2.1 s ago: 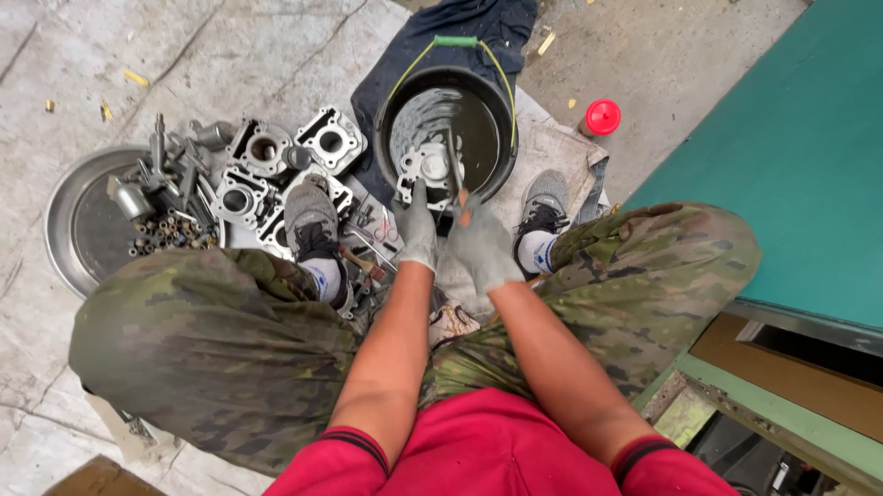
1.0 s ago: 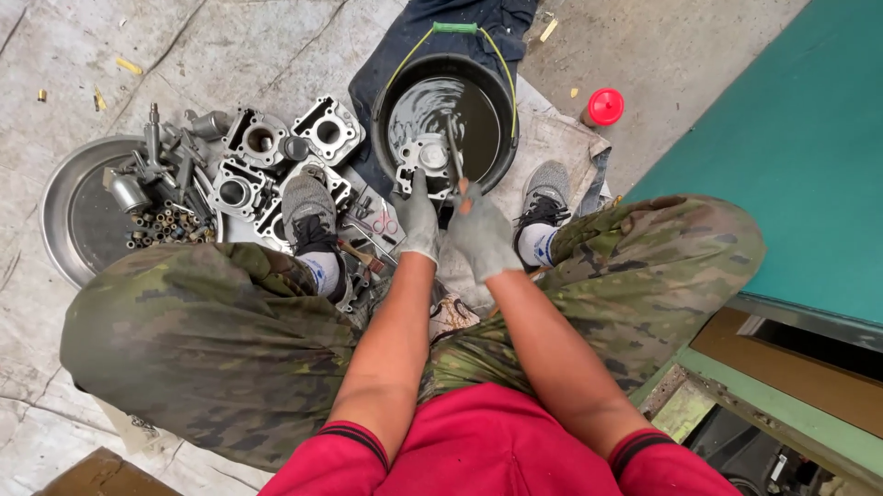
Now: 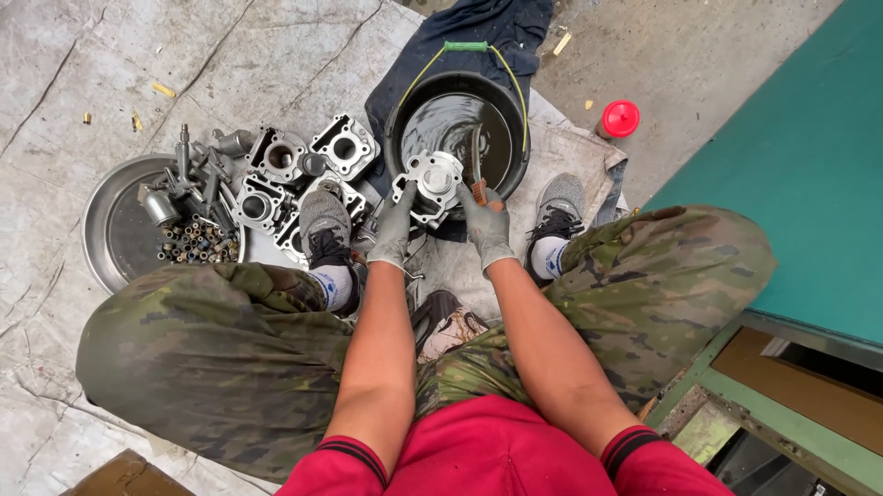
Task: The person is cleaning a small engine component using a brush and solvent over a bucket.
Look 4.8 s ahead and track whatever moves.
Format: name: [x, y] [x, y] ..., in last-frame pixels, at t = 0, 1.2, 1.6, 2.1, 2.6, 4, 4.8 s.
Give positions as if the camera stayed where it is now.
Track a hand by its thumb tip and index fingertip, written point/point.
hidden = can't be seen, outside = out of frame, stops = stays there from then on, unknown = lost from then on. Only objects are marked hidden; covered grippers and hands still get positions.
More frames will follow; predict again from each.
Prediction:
silver engine cylinder block: [430, 186] [425, 184] [426, 182] [415, 189] [421, 187] [411, 196] [411, 194]
wire brush with orange handle: [477, 165] [467, 168] [471, 173] [472, 159] [474, 157] [450, 188] [441, 181]
left hand: [406, 183]/[391, 190] [394, 176]/[392, 196] [399, 164]/[396, 181] [387, 169]/[384, 193] [398, 162]/[387, 187] [393, 168]/[372, 194] [383, 164]/[373, 190]
right hand: [460, 184]/[478, 192] [451, 188]/[456, 203] [476, 196]/[483, 200] [475, 182]/[484, 183] [484, 180]/[490, 187] [459, 220]/[469, 211] [442, 212]/[451, 220]

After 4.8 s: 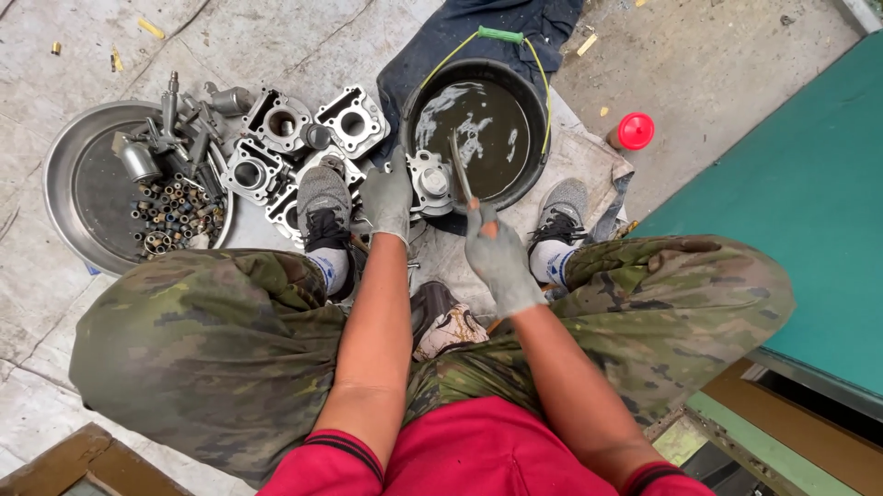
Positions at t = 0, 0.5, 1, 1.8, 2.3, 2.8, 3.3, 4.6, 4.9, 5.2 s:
wire brush with orange handle: [462, 175] [461, 179] [457, 146] [460, 172] [480, 154] [470, 153] [467, 176] [463, 157] [461, 167] [460, 174]
right hand: [461, 208]/[465, 216] [463, 206]/[465, 217] [465, 179]/[469, 183] [456, 216]/[462, 218] [460, 190]/[481, 183] [445, 190]/[481, 177] [460, 216]/[473, 210] [465, 190]/[472, 199] [464, 188]/[473, 198] [461, 196]/[467, 214]

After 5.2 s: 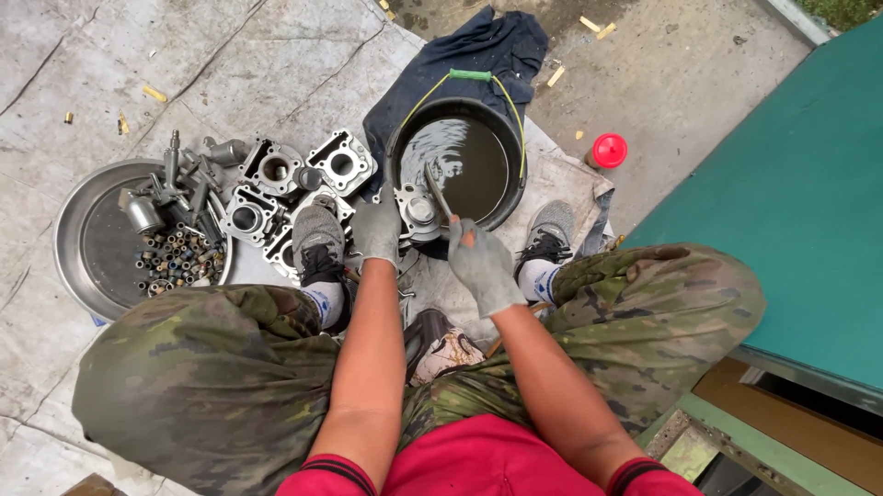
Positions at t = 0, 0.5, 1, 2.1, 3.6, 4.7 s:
wire brush with orange handle: [443, 203] [442, 193] [441, 203] [446, 199] [449, 211] [471, 187]
right hand: [445, 223]/[453, 240] [451, 212]/[456, 219] [449, 229]/[457, 226] [466, 215]/[468, 217] [450, 234]/[473, 211] [479, 213]/[486, 213]

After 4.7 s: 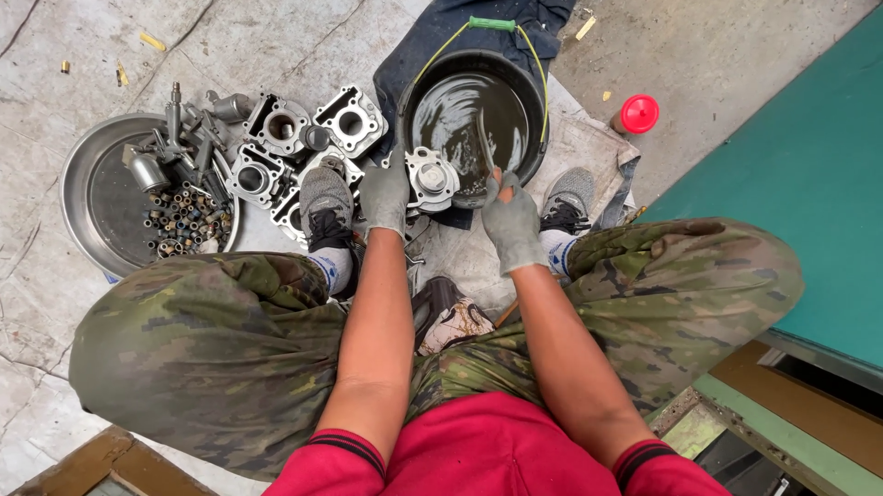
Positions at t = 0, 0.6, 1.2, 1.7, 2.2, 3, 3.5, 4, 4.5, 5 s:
wire brush with orange handle: [487, 150] [466, 173] [460, 177] [454, 152] [459, 155] [462, 180] [459, 156] [459, 154] [459, 187] [484, 176]
right hand: [494, 179]/[502, 179] [467, 213]/[474, 201] [465, 220]/[470, 208] [457, 196]/[464, 181] [460, 192]/[467, 185] [462, 222]/[470, 212] [459, 197]/[465, 183] [457, 197]/[465, 187] [462, 223]/[468, 213] [486, 194]/[489, 191]

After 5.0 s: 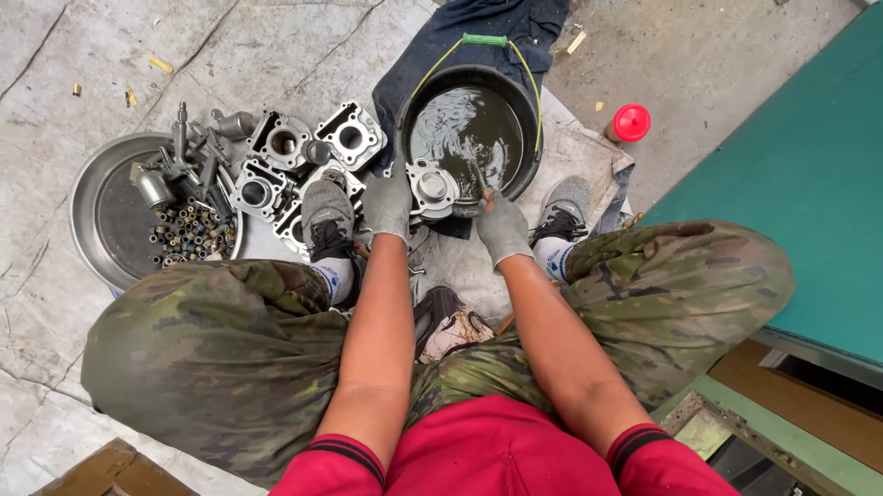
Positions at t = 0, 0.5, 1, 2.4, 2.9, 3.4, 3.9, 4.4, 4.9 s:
wire brush with orange handle: [481, 183] [460, 179] [459, 164] [449, 162] [474, 152] [478, 160] [466, 161] [461, 178] [488, 179]
right hand: [484, 201]/[487, 198] [470, 219]/[475, 207] [466, 200]/[472, 184] [458, 195]/[461, 185] [479, 182]/[483, 173] [485, 183]/[490, 187] [453, 188]/[479, 182] [451, 190]/[462, 200] [492, 195]/[495, 199]

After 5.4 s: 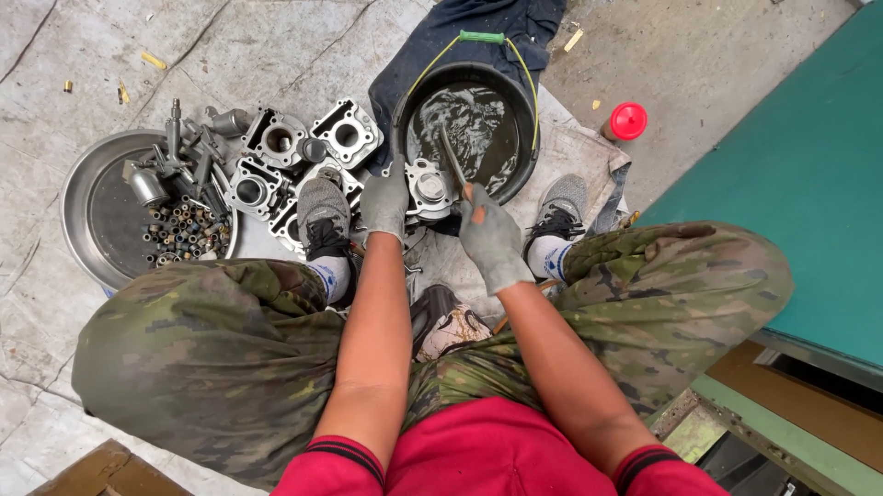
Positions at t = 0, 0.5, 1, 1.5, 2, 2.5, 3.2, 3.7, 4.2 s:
wire brush with orange handle: [455, 165] [445, 162] [448, 179] [439, 155] [483, 166] [469, 176] [464, 182] [453, 170] [443, 155]
right hand: [463, 205]/[468, 188] [455, 196]/[464, 183] [458, 212]/[465, 205] [457, 181]/[464, 172] [486, 191]/[489, 187] [471, 210]/[477, 202] [465, 224]/[471, 216] [457, 211]/[459, 199] [461, 188]/[464, 176]

